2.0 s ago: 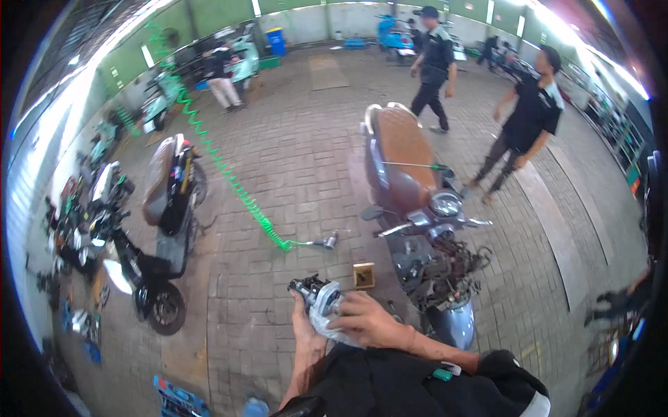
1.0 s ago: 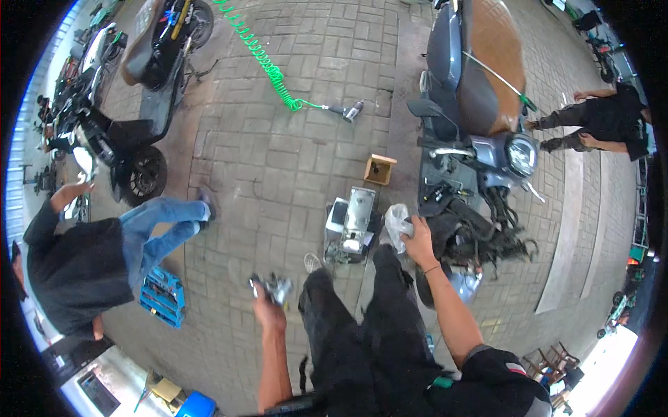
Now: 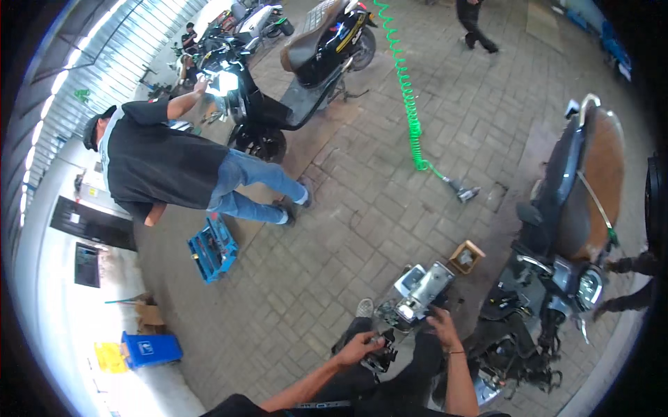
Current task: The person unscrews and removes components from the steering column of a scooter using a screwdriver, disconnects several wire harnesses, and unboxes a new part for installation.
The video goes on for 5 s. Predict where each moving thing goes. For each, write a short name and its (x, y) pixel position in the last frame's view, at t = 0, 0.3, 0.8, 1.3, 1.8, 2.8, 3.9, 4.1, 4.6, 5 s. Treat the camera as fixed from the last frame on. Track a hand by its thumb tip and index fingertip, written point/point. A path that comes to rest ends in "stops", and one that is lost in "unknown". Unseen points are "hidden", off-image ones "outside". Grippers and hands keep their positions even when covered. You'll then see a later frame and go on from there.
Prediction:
silver and black ignition lock assembly with cable: (379, 352) (372, 353) (392, 382) (418, 394) (455, 348) (479, 351) (480, 343) (479, 343) (481, 337) (482, 343)
left hand: (384, 339)/(386, 341) (374, 324)/(387, 339) (398, 376)/(407, 372) (436, 382)/(430, 381) (463, 348)/(458, 344) (487, 358)/(477, 355) stops
right hand: (428, 318)/(431, 308) (387, 344)/(396, 331) (417, 387)/(428, 378) (467, 367)/(475, 359) (486, 361)/(491, 352) (487, 366)/(494, 358) stops

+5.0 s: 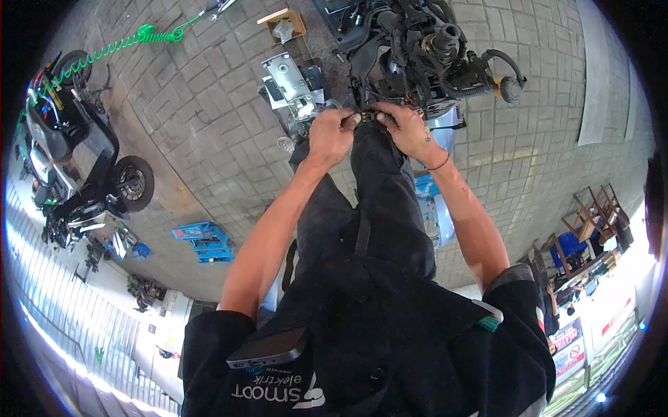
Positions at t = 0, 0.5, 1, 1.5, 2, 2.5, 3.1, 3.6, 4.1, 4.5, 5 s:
silver and black ignition lock assembly with cable: (334, 107) (345, 108) (366, 165) (353, 197) (337, 179) (324, 163) hidden hidden (333, 160) (289, 143) (326, 160)
clear plastic bag: (283, 30) (283, 30) (283, 30) (283, 30) (283, 30) (283, 30) (283, 30) (283, 30) (295, 36) (324, 40) (324, 40)
small cardboard box: (284, 26) (284, 26) (284, 26) (284, 26) (284, 26) (284, 26) (297, 28) (303, 29) (283, 23) stops
ignition keys: hidden hidden hidden hidden hidden hidden hidden hidden (283, 21) (278, 107) (347, 213)
left hand: (356, 117)/(351, 119) (362, 117)/(357, 122) (363, 131)/(369, 140) (369, 157)/(362, 151) (321, 168)/(340, 160) (325, 159)/(334, 147) (308, 149)/(326, 142) (325, 153)/(341, 145) (335, 152)/(341, 148) (290, 121)/(305, 130) (328, 128)/(339, 142)
right hand: (379, 116)/(375, 105) (385, 118)/(374, 107) (368, 171)/(371, 138) (355, 198)/(350, 180) (342, 190)/(364, 166) (269, 57)/(276, 50) (297, 23)/(300, 19) (298, 30)/(298, 25) (271, 26)/(280, 19) (260, 120)/(275, 93) (345, 216)/(352, 207)

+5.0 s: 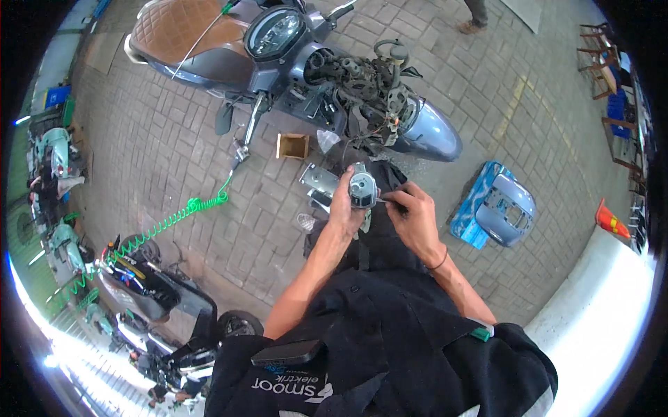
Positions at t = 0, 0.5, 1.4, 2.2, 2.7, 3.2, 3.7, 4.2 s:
silver and black ignition lock assembly with cable: (362, 189) (392, 187) (421, 178) (417, 168) (415, 169) (407, 162) (406, 187) (412, 194)
ignition keys: (390, 201) (431, 164) (455, 193) (445, 175) (435, 172) (427, 168) (432, 199) (429, 202)
left hand: (348, 168)/(362, 172) (382, 169)/(380, 175) (416, 172)/(389, 186) (411, 160)/(380, 182) (408, 163)/(374, 185) (397, 157)/(371, 173) (396, 182)/(386, 180) (401, 188)/(402, 182)
right hand: (391, 204)/(390, 194) (416, 197)/(409, 191) (456, 194)/(453, 187) (451, 179)/(445, 170) (429, 176)/(439, 168) (427, 157)/(426, 170) (427, 197)/(432, 196) (423, 201)/(430, 202)

